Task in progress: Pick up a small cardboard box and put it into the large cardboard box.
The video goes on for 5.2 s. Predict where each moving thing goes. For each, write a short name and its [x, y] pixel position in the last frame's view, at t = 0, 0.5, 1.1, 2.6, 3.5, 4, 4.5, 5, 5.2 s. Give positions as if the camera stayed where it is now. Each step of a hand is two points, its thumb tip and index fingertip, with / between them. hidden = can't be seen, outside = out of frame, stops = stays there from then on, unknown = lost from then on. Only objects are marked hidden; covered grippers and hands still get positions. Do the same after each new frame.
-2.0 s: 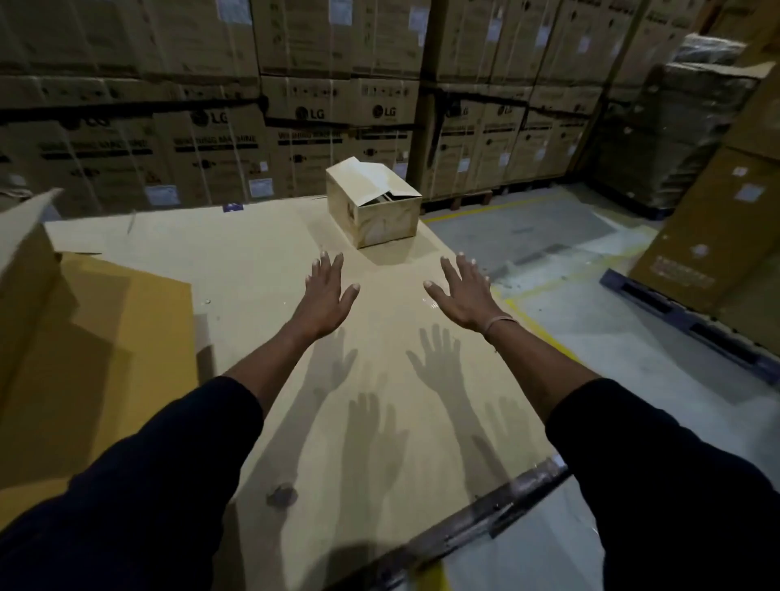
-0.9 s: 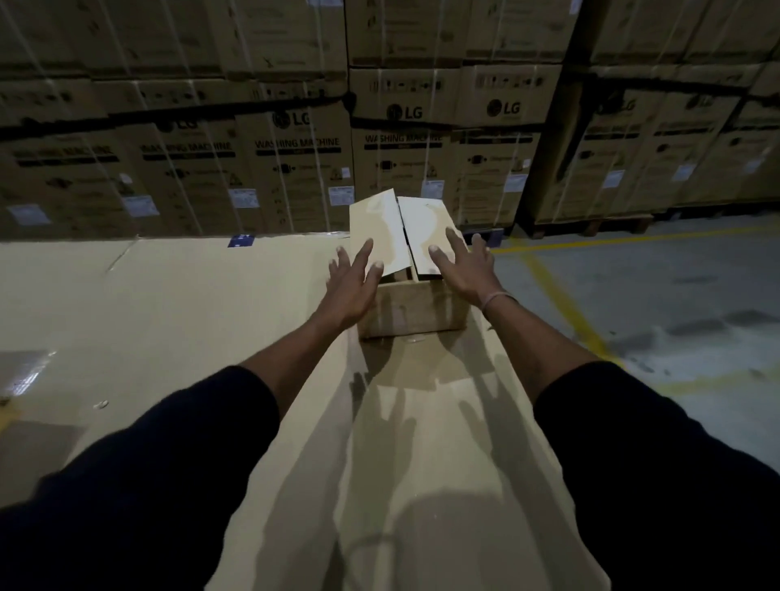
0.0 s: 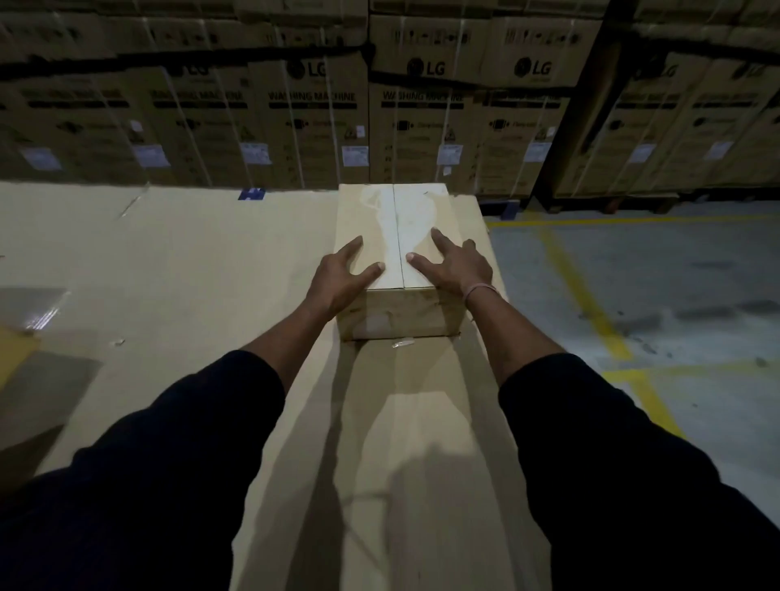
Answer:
small cardboard box: [400, 261] [334, 392] outside hidden outside outside outside outside outside
left hand: [382, 264]/[358, 239] [288, 443]/[265, 382] outside unknown
right hand: [408, 253]/[436, 230] [332, 423]/[383, 365] outside unknown

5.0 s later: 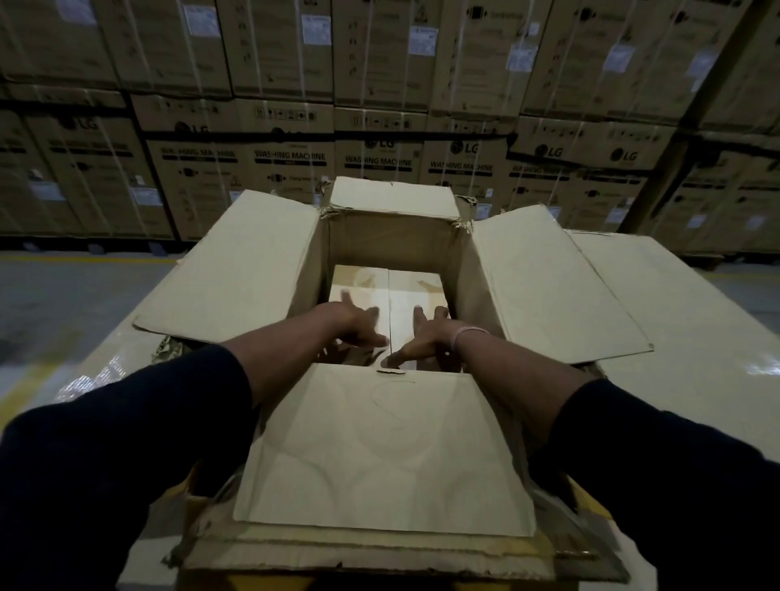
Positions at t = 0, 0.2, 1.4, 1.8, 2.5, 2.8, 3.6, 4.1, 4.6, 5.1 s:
small cardboard box: [389, 319] [389, 320] [403, 315] [385, 311] [382, 315] [381, 312] [385, 309] [401, 307] stops
left hand: [386, 345]/[373, 307] [389, 356]/[377, 302] [405, 326]/[401, 325] [320, 302]/[328, 285] [317, 291]/[327, 275] [322, 297]/[328, 272] [331, 276]/[331, 267] [350, 281]/[351, 259] [351, 269]/[344, 256] [364, 253]/[375, 232]
right hand: [385, 363]/[419, 305] [381, 364]/[419, 310] [451, 303]/[449, 289] [453, 332]/[448, 325] [429, 376]/[435, 365] [416, 351]/[417, 331] [409, 317]/[412, 250] [446, 309]/[415, 259] [413, 313]/[401, 250] [436, 314]/[404, 264]

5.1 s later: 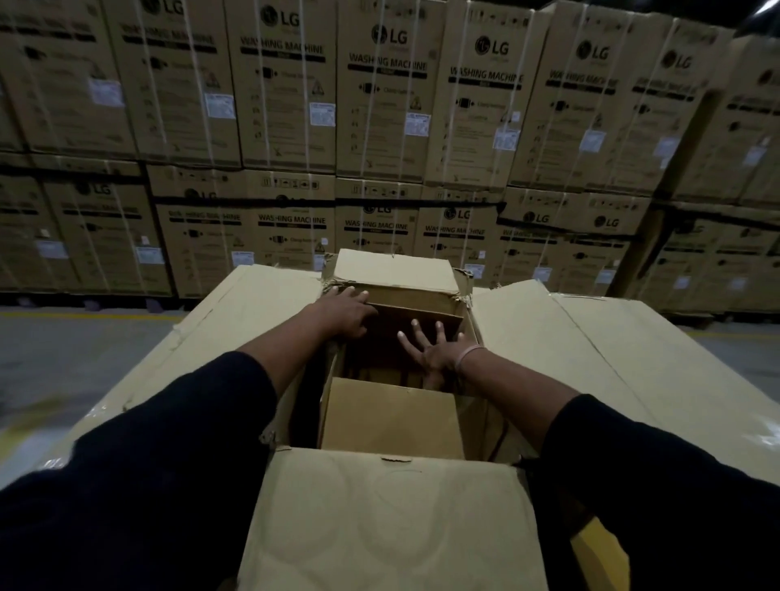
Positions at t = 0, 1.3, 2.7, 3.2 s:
left hand: [364, 329]/[375, 307] [402, 351]/[403, 325] [371, 336]/[364, 296] [363, 337]/[352, 289]
right hand: [437, 392]/[404, 339] [425, 408]/[425, 371] [414, 384]/[426, 339] [420, 353]/[440, 305]

